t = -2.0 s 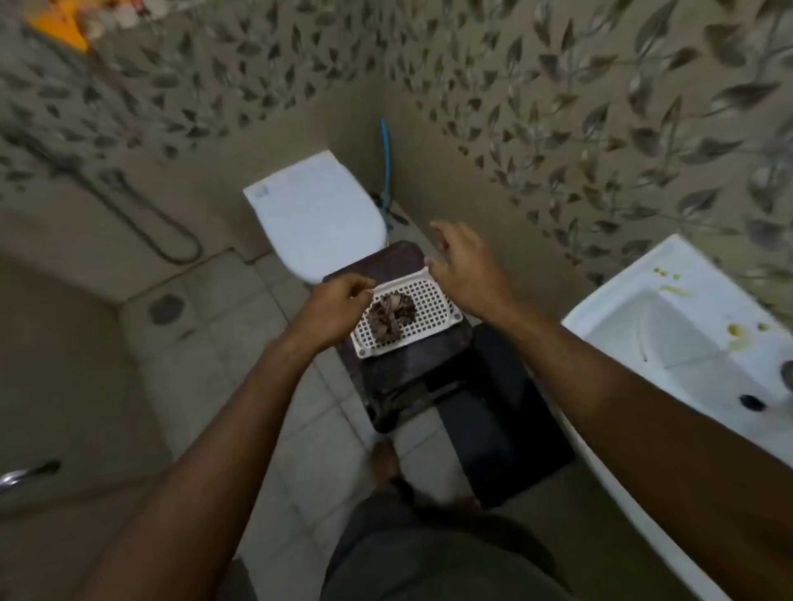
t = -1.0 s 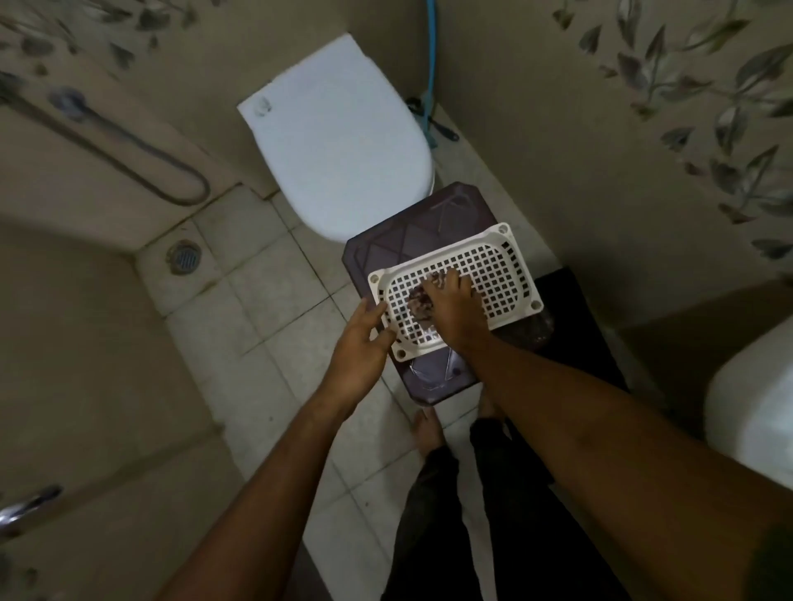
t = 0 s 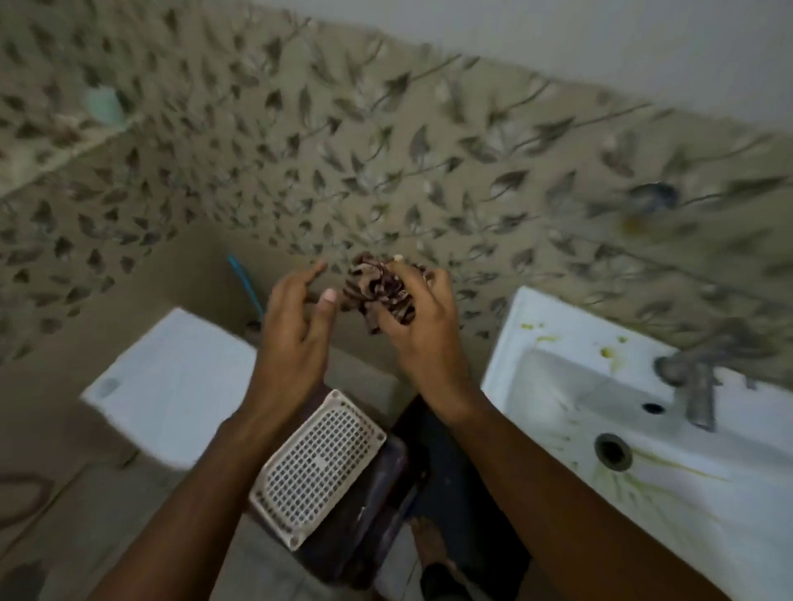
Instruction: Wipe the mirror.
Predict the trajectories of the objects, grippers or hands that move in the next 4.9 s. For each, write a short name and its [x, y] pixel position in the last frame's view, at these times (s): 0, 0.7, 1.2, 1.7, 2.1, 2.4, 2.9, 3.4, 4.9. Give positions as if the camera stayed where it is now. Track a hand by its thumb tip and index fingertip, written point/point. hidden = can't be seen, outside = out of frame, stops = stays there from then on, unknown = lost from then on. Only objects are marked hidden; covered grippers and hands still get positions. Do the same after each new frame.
left hand: [328, 290]/[325, 261] outside unknown

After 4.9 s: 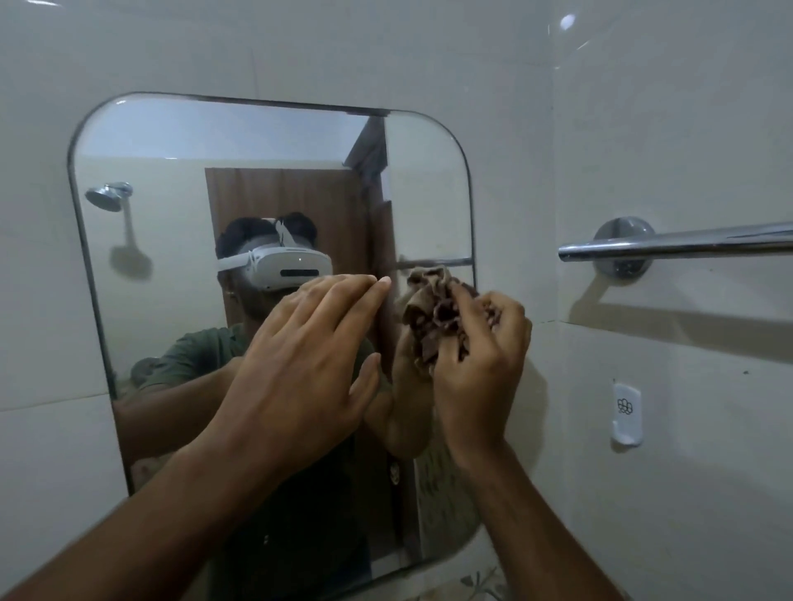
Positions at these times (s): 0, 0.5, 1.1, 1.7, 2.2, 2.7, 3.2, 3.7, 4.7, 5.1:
brown patterned rag: [446, 317] [427, 253] [367, 193] [258, 151] [155, 146] [96, 226] [132, 344] [150, 370] [233, 350] [218, 334]
left hand: [383, 357]/[378, 281] [368, 316]/[354, 235] [276, 307]/[249, 220] [174, 329]/[129, 236] [134, 345]/[87, 255] [130, 395]/[73, 302] [56, 403]/[20, 323] [96, 411]/[79, 330] [157, 426]/[144, 346] [154, 422]/[142, 345]
right hand: [456, 322]/[461, 285] [438, 254]/[440, 217] [379, 184]/[384, 149] [271, 144]/[269, 105] [163, 140]/[161, 99] [113, 221]/[107, 184] [128, 354]/[132, 304] [120, 403]/[131, 366] [259, 362]/[235, 319] [239, 342]/[222, 298]

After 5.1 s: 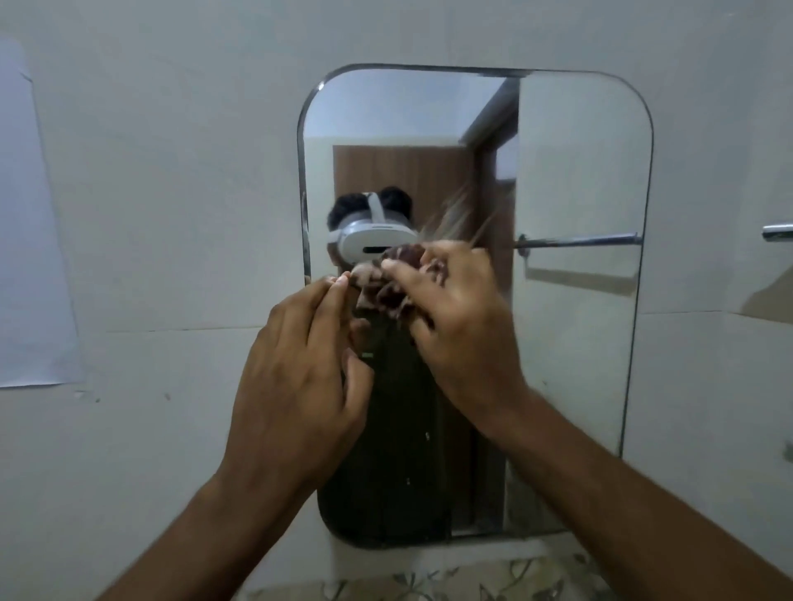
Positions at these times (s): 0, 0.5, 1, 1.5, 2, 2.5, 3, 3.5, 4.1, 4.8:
brown patterned rag: [396, 284] [426, 314] [456, 334] [461, 337] [344, 262] [353, 361] [399, 386] [403, 464] [444, 448] [581, 438]
left hand: [353, 351]/[342, 286] [356, 358]/[342, 288] [361, 371]/[349, 301] [361, 404]/[350, 333] [279, 394]/[262, 325] [313, 448]/[301, 377] [306, 485]/[299, 414] [331, 498]/[332, 428] [365, 538]/[365, 464] [426, 533]/[436, 473]
right hand: [413, 294]/[403, 252] [441, 330]/[428, 285] [473, 342]/[465, 299] [470, 344]/[468, 302] [356, 268]/[354, 230] [369, 365]/[361, 332] [421, 394]/[409, 357] [418, 472]/[406, 441] [465, 460]/[453, 421] [588, 440]/[599, 406]

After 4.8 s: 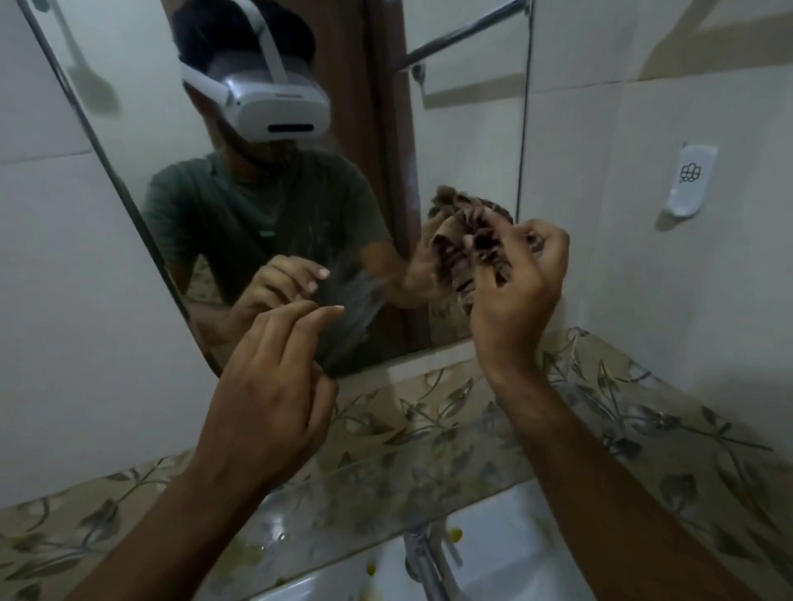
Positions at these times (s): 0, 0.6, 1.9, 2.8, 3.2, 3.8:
brown patterned rag: [477, 248] [441, 211] [479, 309] [484, 167] [502, 96] outside
left hand: [320, 363]/[327, 308] [356, 335]/[352, 262] [400, 346]/[406, 294] [410, 229]/[404, 160] [427, 179]/[420, 105] [418, 124]/[410, 39]
right hand: [483, 249]/[493, 211] [440, 206]/[455, 167] [483, 308]/[504, 292] [490, 161]/[509, 124] [514, 95]/[526, 41] outside

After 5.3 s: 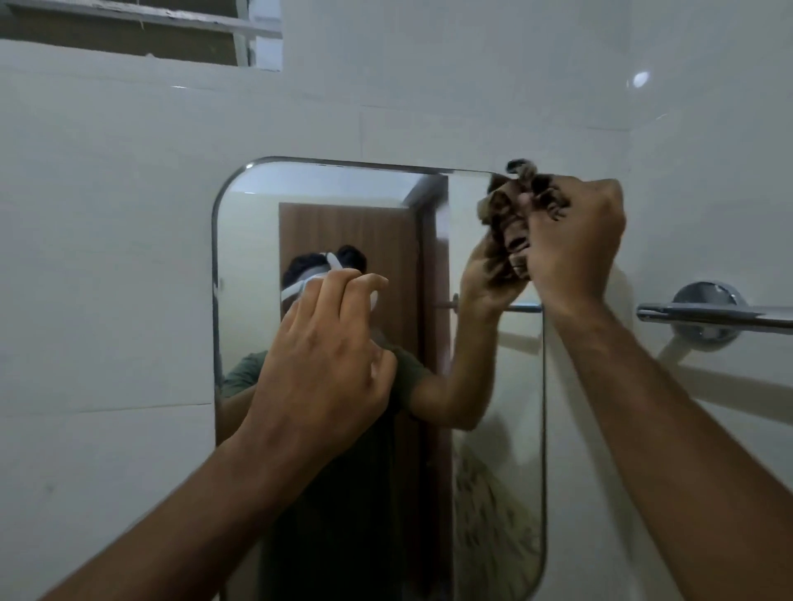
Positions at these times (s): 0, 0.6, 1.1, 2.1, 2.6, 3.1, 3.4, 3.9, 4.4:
brown patterned rag: [523, 217] [338, 197] [269, 203] [235, 406] outside outside [310, 577] [419, 598] outside
left hand: [383, 343]/[375, 286] [266, 352]/[249, 294] [190, 360]/[169, 297] [148, 488]/[160, 418] [141, 527]/[168, 446] [195, 528]/[204, 454] [253, 578]/[267, 512] outside/[369, 588] outside/[385, 570]
right hand: [533, 196]/[538, 180] [336, 173]/[337, 143] [259, 176]/[264, 150] [237, 408]/[243, 377] outside outside [318, 580]/[306, 559] outside/[430, 572] outside/[519, 592]

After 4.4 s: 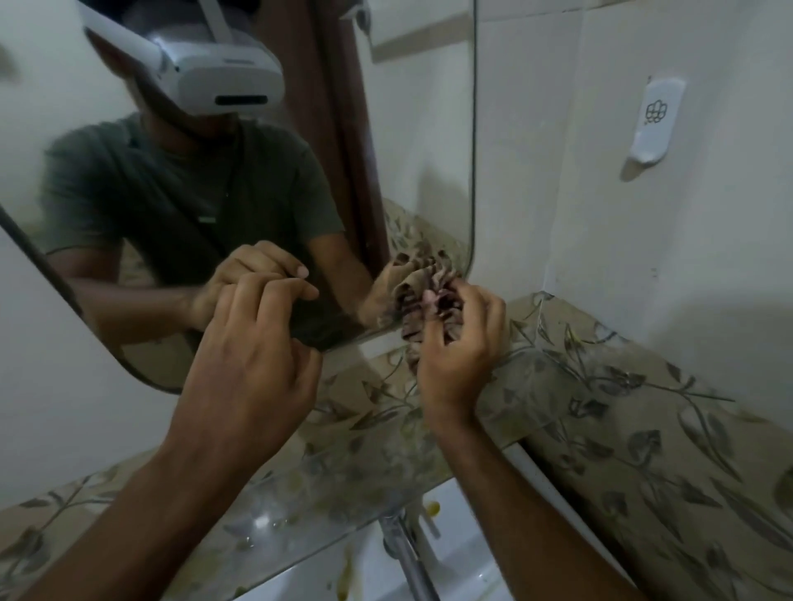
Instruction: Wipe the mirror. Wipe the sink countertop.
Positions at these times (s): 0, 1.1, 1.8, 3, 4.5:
brown patterned rag: [431, 307] [308, 326] [304, 345] [345, 334] [372, 373]
left hand: [298, 348]/[306, 292] [233, 357]/[221, 295] [261, 411]/[253, 347] [243, 480]/[230, 431] [295, 466]/[282, 420]
right hand: [434, 303]/[450, 286] [320, 334]/[314, 296] [311, 359]/[308, 321] [353, 342]/[368, 315] [379, 379]/[387, 350]

